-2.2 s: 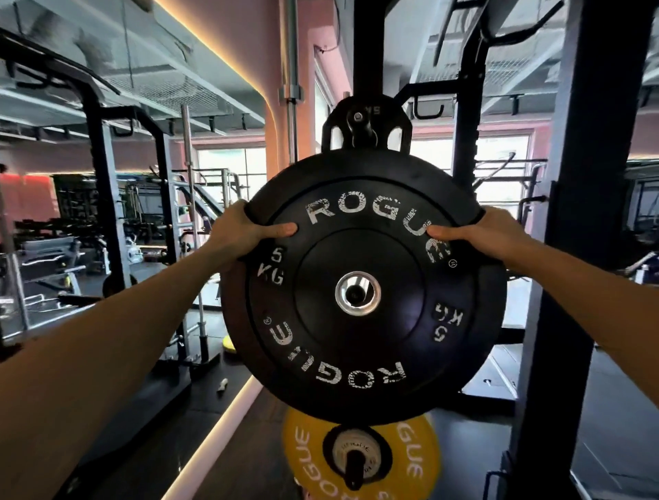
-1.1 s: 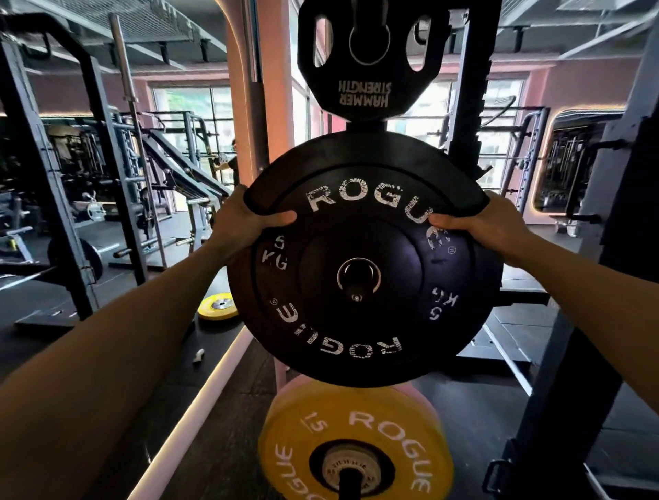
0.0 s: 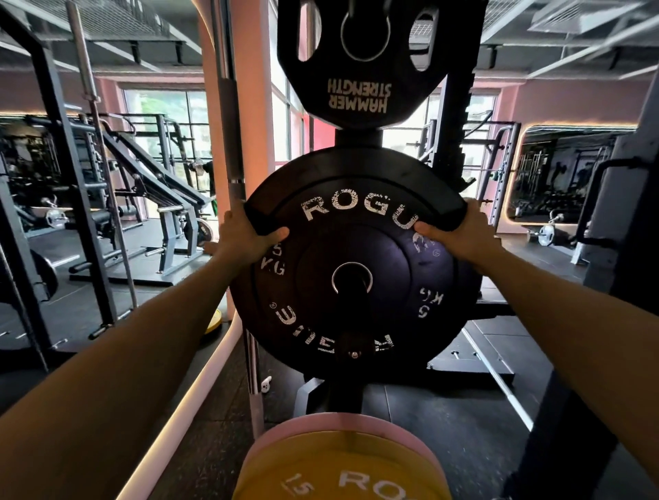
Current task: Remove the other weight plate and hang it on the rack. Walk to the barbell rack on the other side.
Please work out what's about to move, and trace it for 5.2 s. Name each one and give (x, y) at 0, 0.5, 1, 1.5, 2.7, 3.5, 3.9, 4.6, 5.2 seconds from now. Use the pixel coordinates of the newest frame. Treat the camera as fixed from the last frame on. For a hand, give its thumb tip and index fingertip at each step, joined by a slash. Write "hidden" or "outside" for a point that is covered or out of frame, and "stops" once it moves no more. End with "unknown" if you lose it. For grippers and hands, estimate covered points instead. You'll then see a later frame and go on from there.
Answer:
left hand: (294, 228)/(254, 209) (295, 266)/(280, 231) outside unknown
right hand: (414, 224)/(452, 205) (448, 278)/(467, 245) outside unknown

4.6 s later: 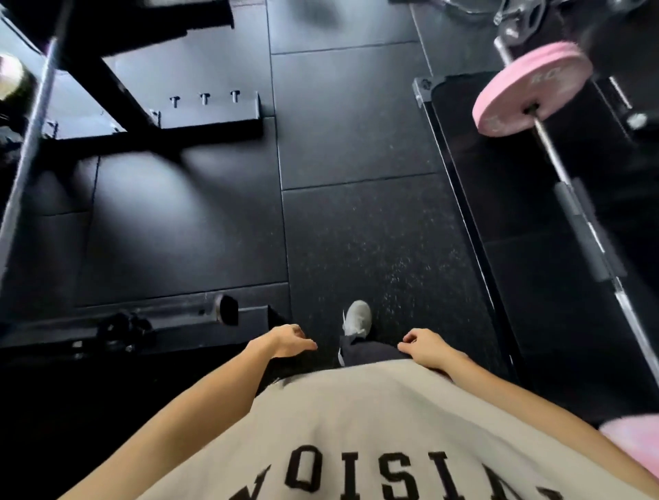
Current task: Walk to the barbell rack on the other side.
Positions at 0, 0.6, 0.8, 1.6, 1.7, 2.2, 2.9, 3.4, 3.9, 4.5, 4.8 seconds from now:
left hand: (318, 344)/(305, 340) (274, 125)/(266, 135) (262, 65)/(254, 78) outside outside outside outside outside outside outside outside
right hand: (398, 347)/(403, 344) (336, 128)/(342, 134) (323, 67)/(329, 75) outside outside outside outside outside outside outside outside

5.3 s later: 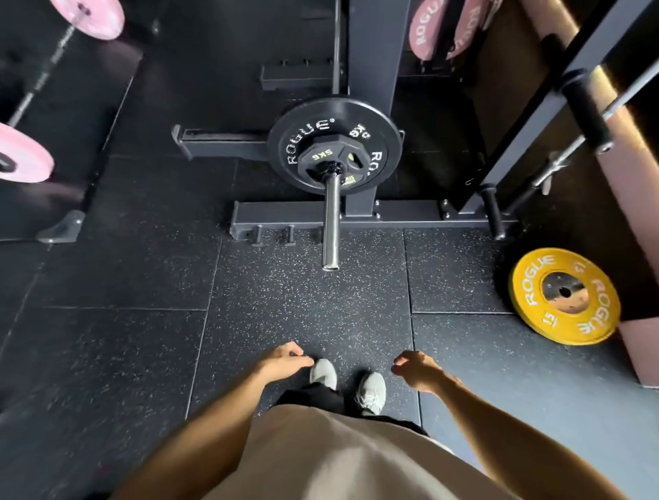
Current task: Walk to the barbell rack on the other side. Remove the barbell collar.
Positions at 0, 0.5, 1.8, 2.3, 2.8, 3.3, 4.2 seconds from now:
left hand: (311, 360)/(300, 355) (288, 291)/(282, 282) (310, 172)/(314, 177) (319, 173)/(321, 179) (324, 170)/(321, 170) (324, 164)/(322, 171) (332, 163)/(327, 168)
right hand: (393, 366)/(396, 364) (370, 289)/(374, 284) (347, 171)/(346, 179) (350, 183)/(343, 185) (352, 188)/(344, 189) (335, 163)/(345, 176) (338, 162)/(339, 172)

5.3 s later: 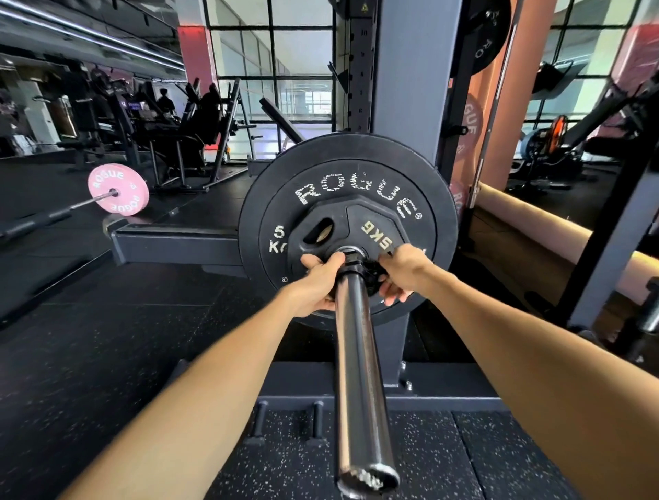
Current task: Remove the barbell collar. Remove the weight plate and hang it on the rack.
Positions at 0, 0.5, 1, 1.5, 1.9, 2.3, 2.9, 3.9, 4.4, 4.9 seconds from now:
black barbell collar: (355, 272) (361, 329) (373, 445) outside (162, 334) (156, 223) (195, 221) stops
left hand: (344, 253)/(329, 267) (346, 323)/(345, 353) (367, 442)/(336, 451) outside (86, 418)/(78, 312) (129, 241)/(117, 201) (188, 229)/(174, 208) (177, 239)/(162, 210) (177, 272)/(165, 235) (298, 282)/(282, 237)
right hand: (384, 262)/(385, 289) (398, 319)/(405, 369) (443, 450)/outside outside (185, 335)/(202, 332) (176, 205)/(183, 209) (219, 218)/(218, 218) (194, 226)/(205, 206) (201, 275)/(229, 236) (376, 281)/(398, 239)

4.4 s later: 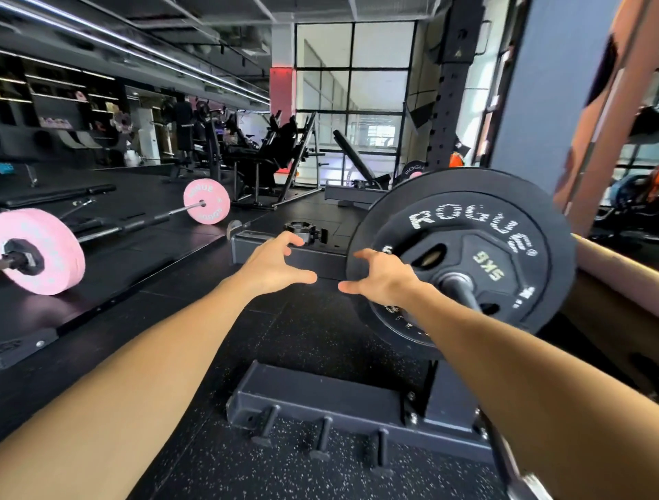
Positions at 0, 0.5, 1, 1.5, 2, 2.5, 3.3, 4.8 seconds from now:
small black Hammer Strength 5 kg plate: (456, 282) (456, 282) (454, 284) (449, 286) (448, 287) (462, 322) (508, 438) outside
left hand: (316, 275)/(304, 242) (437, 298)/(417, 255) (427, 262)/(415, 233) (408, 286)/(392, 269) (407, 270)/(405, 253) (407, 303)/(405, 280) (414, 421)/(414, 378) outside
right hand: (337, 281)/(355, 250) (517, 307)/(533, 271) (507, 300)/(532, 277) (506, 283)/(516, 267) (502, 284)/(508, 269) (547, 323)/(534, 307) outside outside

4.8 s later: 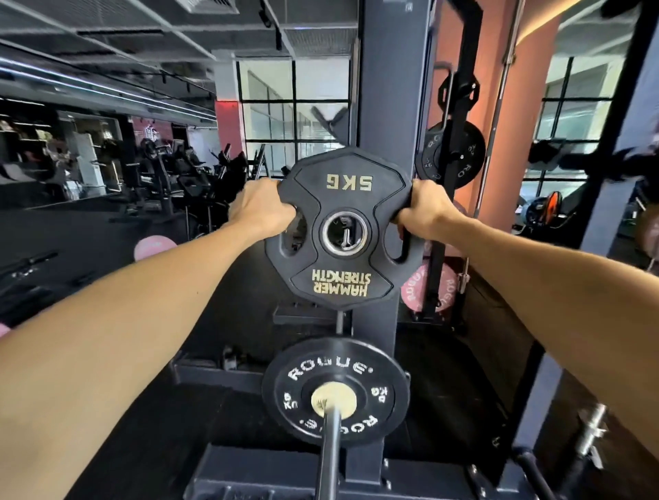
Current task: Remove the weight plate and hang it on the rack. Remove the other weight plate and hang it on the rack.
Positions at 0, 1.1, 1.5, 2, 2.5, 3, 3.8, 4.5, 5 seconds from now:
small black Hammer Strength 5 kg plate: (345, 230) (546, 141) outside outside outside outside outside outside outside
left hand: (284, 213)/(281, 215) (534, 92)/(530, 93) outside outside outside outside outside outside/(651, 98) (658, 77)/(604, 62)
right hand: (402, 213)/(402, 209) outside outside outside outside outside outside outside outside

